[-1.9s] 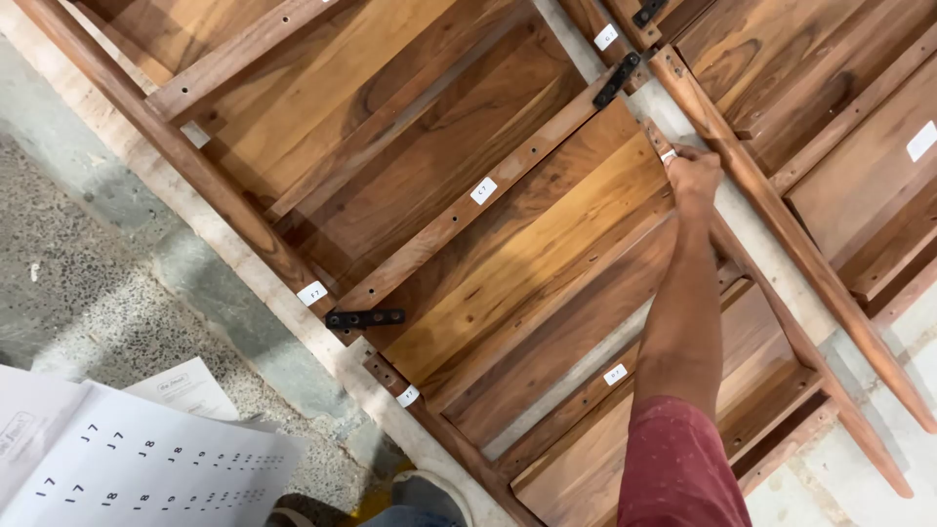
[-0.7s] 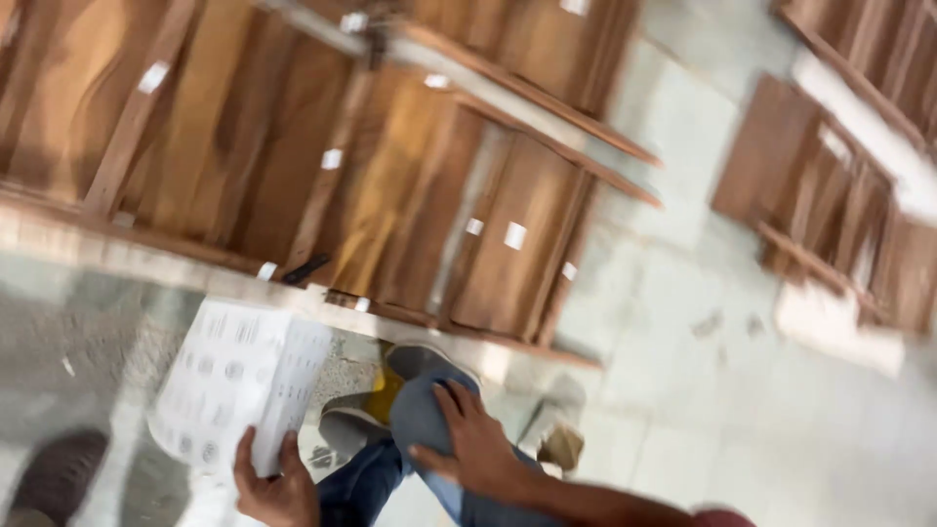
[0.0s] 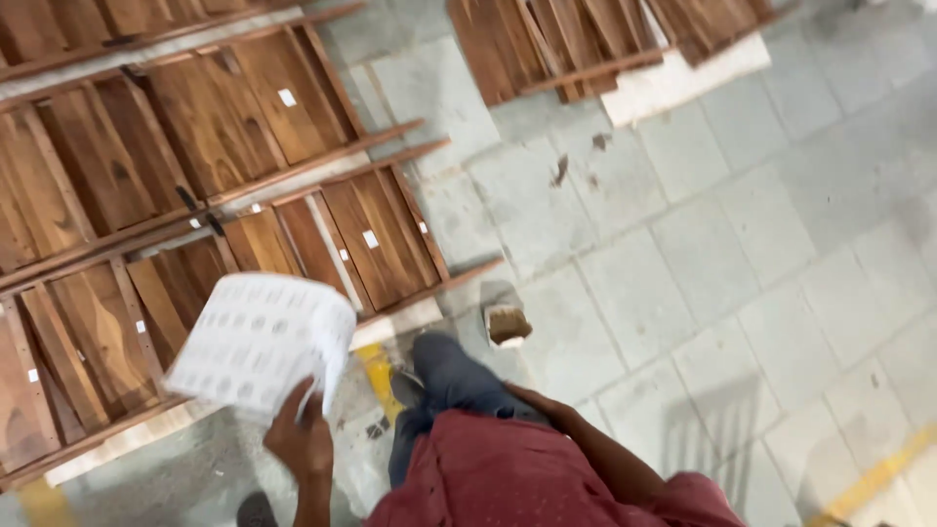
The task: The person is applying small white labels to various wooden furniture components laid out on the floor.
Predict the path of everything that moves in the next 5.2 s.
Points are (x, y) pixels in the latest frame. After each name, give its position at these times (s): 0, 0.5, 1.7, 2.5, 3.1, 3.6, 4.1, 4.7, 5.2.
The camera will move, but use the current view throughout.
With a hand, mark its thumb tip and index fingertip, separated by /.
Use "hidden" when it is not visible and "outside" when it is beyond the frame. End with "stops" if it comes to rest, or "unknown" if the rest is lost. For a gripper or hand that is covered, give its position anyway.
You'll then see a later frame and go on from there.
stapled white label sheets: (266, 348) (339, 211) (320, 75) (317, 302) (268, 328) (212, 295) (218, 286) (210, 269) (201, 274)
left hand: (315, 396)/(305, 382) (370, 279)/(361, 261) (363, 131)/(333, 112) (339, 299)/(320, 323) (299, 328)/(276, 348) (253, 304)/(224, 316) (250, 296)/(224, 310) (242, 274)/(219, 292) (233, 277)/(207, 297)
right hand: (512, 383)/(509, 386) (572, 349)/(546, 356) (442, 80)/(440, 86) (465, 96)/(469, 95) (395, 132)/(397, 135) unknown

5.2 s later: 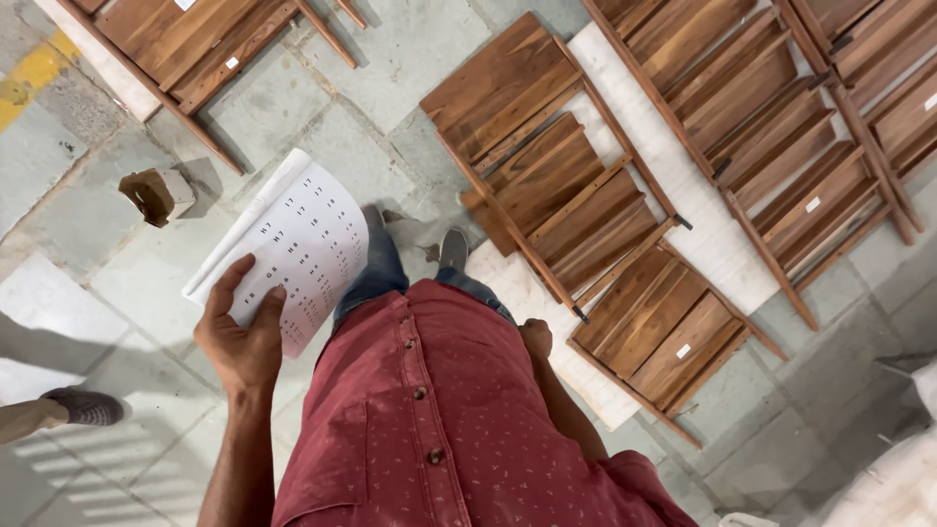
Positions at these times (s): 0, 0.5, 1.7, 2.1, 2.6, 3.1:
stapled white label sheets: (286, 249) (260, 201) (427, 61) (428, 89) (457, 66) (479, 73)
left hand: (277, 293)/(250, 262) (244, 237)/(223, 206) (408, 147)/(410, 127) (426, 146)/(418, 126) (437, 92)/(434, 64) (466, 83)/(460, 56)
right hand: (522, 326)/(522, 329) (486, 292)/(491, 289) (465, 271)/(465, 263) (473, 206)/(477, 195) (493, 172)/(493, 158) (507, 208)/(522, 194)

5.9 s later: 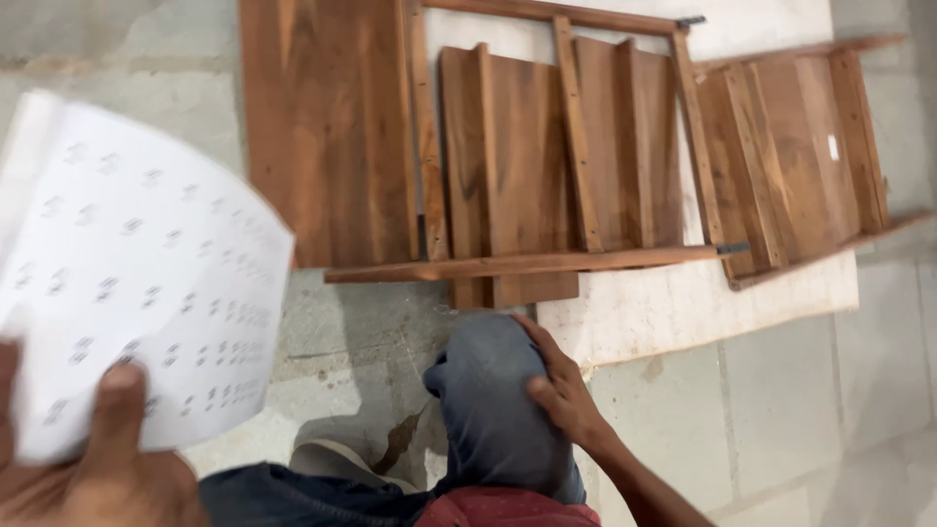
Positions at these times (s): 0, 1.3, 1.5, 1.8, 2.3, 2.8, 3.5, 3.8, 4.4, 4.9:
stapled white label sheets: (139, 278) (301, 332) (311, 301) (327, 220) (329, 156) (277, 306) (274, 250) (260, 237) (233, 228) (153, 258)
small white label: hidden hidden hidden hidden hidden (142, 284) (193, 261) (201, 268) (216, 280) (341, 84)
small white label: hidden hidden hidden hidden hidden (171, 310) (209, 284) (219, 294) (237, 312) (146, 304)
left hand: (131, 368)/(22, 337) (294, 362)/(155, 248) (297, 351)/(148, 239) (297, 348)/(126, 239) (264, 323)/(162, 240) (220, 304)/(155, 279) (248, 292)/(148, 235) (262, 307)/(183, 224) (223, 307)/(150, 233) (174, 310)/(67, 275)
right hand: (531, 382)/(514, 322) (319, 19)/(325, 36) (398, 145)/(420, 157) (384, 34)/(372, 33) outside (457, 220)/(425, 164) (345, 159)/(349, 85) (244, 283)/(204, 250) (224, 290)/(198, 277) (349, 93)/(354, 89)

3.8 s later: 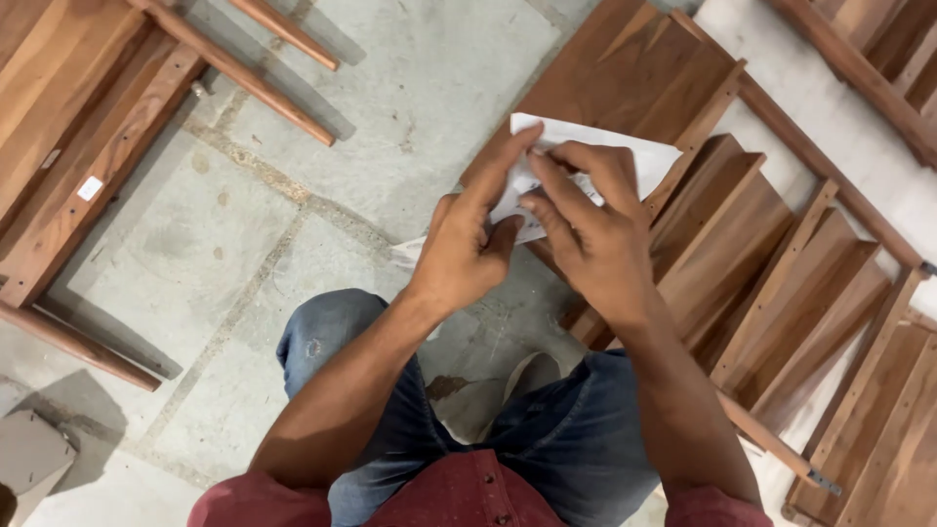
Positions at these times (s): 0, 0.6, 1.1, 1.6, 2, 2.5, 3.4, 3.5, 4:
stapled white label sheets: (571, 176) (543, 153) (471, 135) (423, 105) (381, 108) (342, 119) (447, 121) (438, 130) (413, 141)
small white label: (514, 169) (503, 184) (679, 91) (735, 127) (692, 180) (693, 183) (605, 177) (605, 185) (596, 181)
small white label: (506, 197) (491, 217) (437, 165) (410, 132) (360, 141) hidden hidden hidden (366, 175)
left hand: (509, 226)/(533, 128) (476, 205)/(491, 116) (440, 181)/(419, 108) (420, 151)/(372, 85) (366, 164)/(326, 91) (304, 159)/(281, 115) (402, 233)/(392, 116) (394, 212)/(379, 121) (365, 181)/(338, 119)
right hand: (526, 201)/(533, 158) (497, 195)/(499, 173) (680, 101)/(686, 101) (733, 128)/(737, 132) (698, 181)/(696, 174) (713, 182)/(709, 181) (618, 191)/(622, 189) (606, 191)/(613, 184) (596, 182)/(597, 182)

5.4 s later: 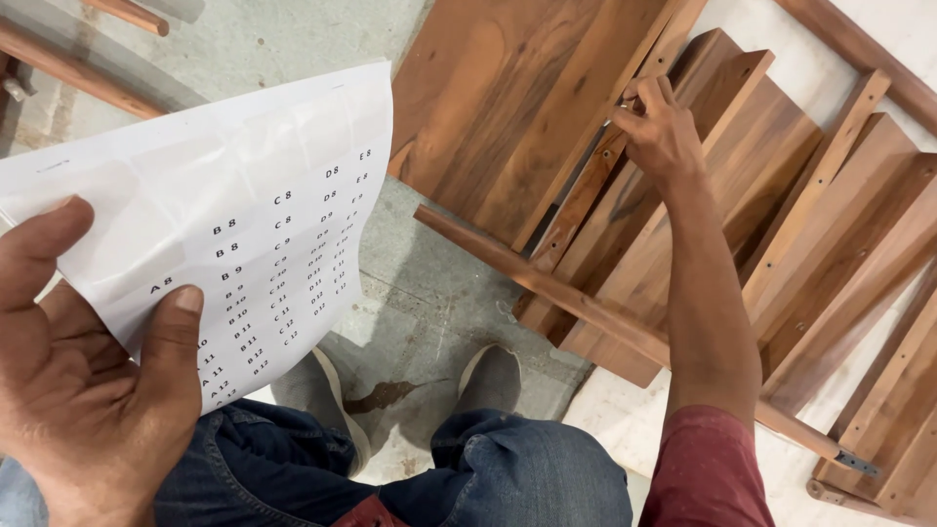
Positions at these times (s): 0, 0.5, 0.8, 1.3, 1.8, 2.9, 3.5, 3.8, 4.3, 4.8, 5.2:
stapled white label sheets: (242, 227) (240, 246) (231, 259) (229, 250) (216, 251) (245, 237) (250, 221) (266, 215) (290, 221) (333, 199) (337, 200)
small white label: (618, 113) (621, 95) (593, 102) (591, 125) (615, 130) (615, 137) (607, 130) (619, 125) (630, 112) (614, 93) (614, 93)
small white label: (161, 285) (162, 312) hidden hidden hidden hidden (220, 290) (224, 278) (238, 267) hidden hidden
left hand: (189, 289)/(69, 221) (182, 319)/(70, 241) (200, 338)/(111, 288) (232, 342)/(166, 277) (223, 340)/(162, 278) (237, 322)/(176, 257) (238, 297)/(175, 226) (240, 289)/(179, 216) (253, 280)/(207, 199) (279, 249)/(299, 211) (283, 253)/(295, 208)
right hand: (643, 117)/(613, 111) (625, 94)/(626, 91) (606, 100)/(608, 98) (605, 120)/(611, 118) (631, 133)/(637, 133) (636, 117)/(653, 125) (617, 120)/(636, 125) (638, 95)/(648, 109) (624, 115)/(650, 106) (597, 173)/(617, 140) (621, 143)/(641, 109)

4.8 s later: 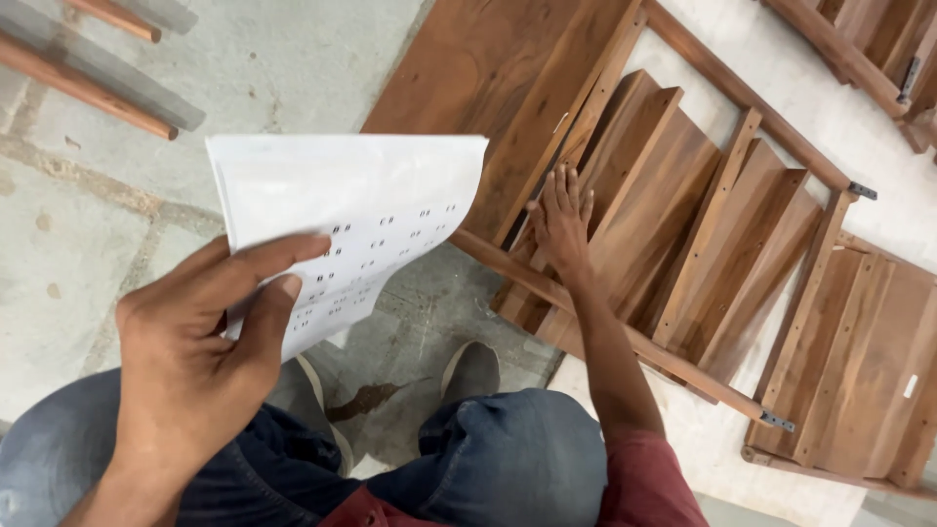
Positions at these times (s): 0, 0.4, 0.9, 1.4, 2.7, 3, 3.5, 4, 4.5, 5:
stapled white label sheets: (344, 227) (338, 226) (459, 218) (415, 210) (414, 200) (411, 205) (393, 205) (353, 210) (356, 204) (378, 204)
small white label: hidden hidden hidden (365, 266) (388, 263) (405, 271) (613, 154) (581, 150) (575, 147) (576, 159)
left hand: (285, 279)/(310, 240) (280, 281)/(296, 235) (385, 267)/(416, 217) (382, 296)/(388, 189) (395, 280)/(377, 192) (395, 280)/(366, 180) (381, 276)/(334, 186) (343, 284)/(286, 192) (344, 283)/(292, 191) (352, 281)/(304, 188)
right hand: (541, 194)/(558, 166) (563, 169)/(578, 139) (555, 315)/(541, 311) (432, 243)/(429, 205) (399, 274)/(387, 255) (416, 277)/(409, 266) (616, 155)/(616, 159) (581, 149)/(585, 158) (572, 149)/(598, 154) (581, 152)/(588, 170)

